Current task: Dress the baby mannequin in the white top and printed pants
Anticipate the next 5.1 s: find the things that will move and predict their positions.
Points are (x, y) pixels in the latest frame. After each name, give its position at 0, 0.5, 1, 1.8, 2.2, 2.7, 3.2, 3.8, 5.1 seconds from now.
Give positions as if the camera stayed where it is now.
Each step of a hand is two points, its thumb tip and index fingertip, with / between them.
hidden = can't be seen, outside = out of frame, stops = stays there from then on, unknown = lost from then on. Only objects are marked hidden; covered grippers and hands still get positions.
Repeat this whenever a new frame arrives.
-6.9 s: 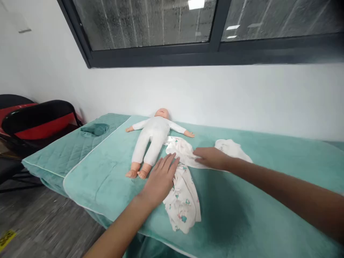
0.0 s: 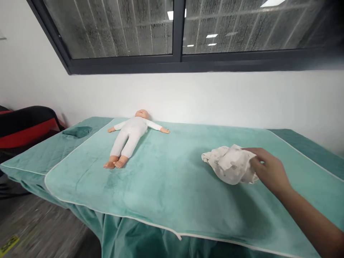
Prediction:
white baby top: (228, 162) (186, 151) (182, 160) (170, 165) (177, 161) (157, 175) (165, 167) (157, 168) (194, 208)
printed baby pants: (235, 174) (188, 178) (185, 184) (172, 174) (169, 185) (182, 176) (266, 191) (277, 194) (277, 194)
right hand: (254, 159)/(243, 152) (207, 143)/(201, 145) (191, 176)/(190, 171) (198, 164)/(199, 157) (173, 182)/(171, 176) (181, 173)/(183, 159) (264, 186)/(270, 183) (185, 169)/(187, 155) outside

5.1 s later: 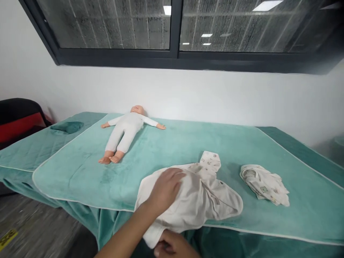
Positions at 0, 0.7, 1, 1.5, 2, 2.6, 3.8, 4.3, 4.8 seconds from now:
white baby top: (191, 197) (182, 182) (186, 166) (184, 159) (181, 155) (178, 148) (180, 143) (183, 147) (183, 146)
left hand: (181, 183)/(188, 176) (160, 155)/(164, 155) (138, 143)/(146, 138) (153, 128)/(152, 127) (168, 140)/(171, 138) (171, 133)/(168, 130) (175, 146)/(172, 140) stops
right hand: (157, 254)/(156, 250) (197, 148)/(191, 145) (223, 145)/(215, 141) (216, 133)/(215, 136) (184, 139)/(183, 137) (181, 135)/(183, 131) (181, 153)/(182, 145) (218, 143)/(224, 145) unknown

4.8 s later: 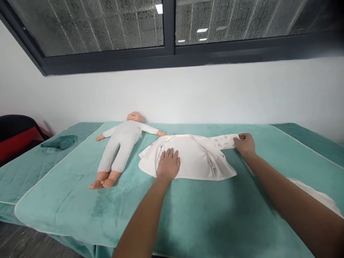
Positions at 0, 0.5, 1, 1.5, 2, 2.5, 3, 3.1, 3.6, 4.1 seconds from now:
white baby top: (189, 157) (187, 158) (190, 157) (184, 157) (184, 157) (184, 157) stops
left hand: (179, 158)/(178, 151) (179, 159)/(178, 152) (169, 157)/(173, 153) (142, 158)/(143, 153) (140, 155)/(142, 153) (135, 155)/(137, 148) (141, 156)/(141, 154) (140, 156)/(142, 153) (139, 155)/(139, 149) (166, 170)/(163, 172)

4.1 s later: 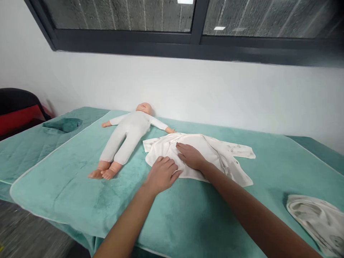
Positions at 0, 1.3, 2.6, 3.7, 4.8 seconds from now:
left hand: (178, 168)/(174, 170) (174, 163)/(168, 173) (173, 163)/(168, 173) (174, 162)/(168, 171) (171, 161)/(167, 170)
right hand: (179, 154)/(176, 147) (200, 144)/(202, 139) (183, 148)/(183, 142) (200, 161)/(203, 152) (171, 199)/(165, 172)

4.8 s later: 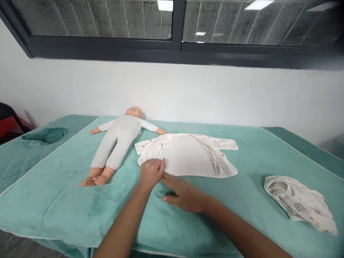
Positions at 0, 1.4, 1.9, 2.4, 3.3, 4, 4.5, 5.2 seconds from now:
baby mannequin: (124, 130) (121, 132) (126, 129) (165, 130) (193, 146) (194, 142) stops
white baby top: (185, 155) (185, 155) (185, 155) (185, 155) (185, 155) (170, 160) (168, 157) (169, 155)
left hand: (163, 160)/(160, 170) (110, 141)/(108, 135) (120, 131)/(120, 134) (156, 128)/(159, 129) (180, 147)/(180, 148) (160, 141)/(158, 139) (149, 137)/(150, 136) (156, 137)/(155, 141)
right hand: (165, 196)/(158, 172) (120, 127)/(128, 121) (129, 111)/(133, 117) (163, 107)/(169, 117) (181, 122)/(183, 126) (159, 134)/(161, 134) (161, 138)/(165, 137) (161, 136)/(167, 134)

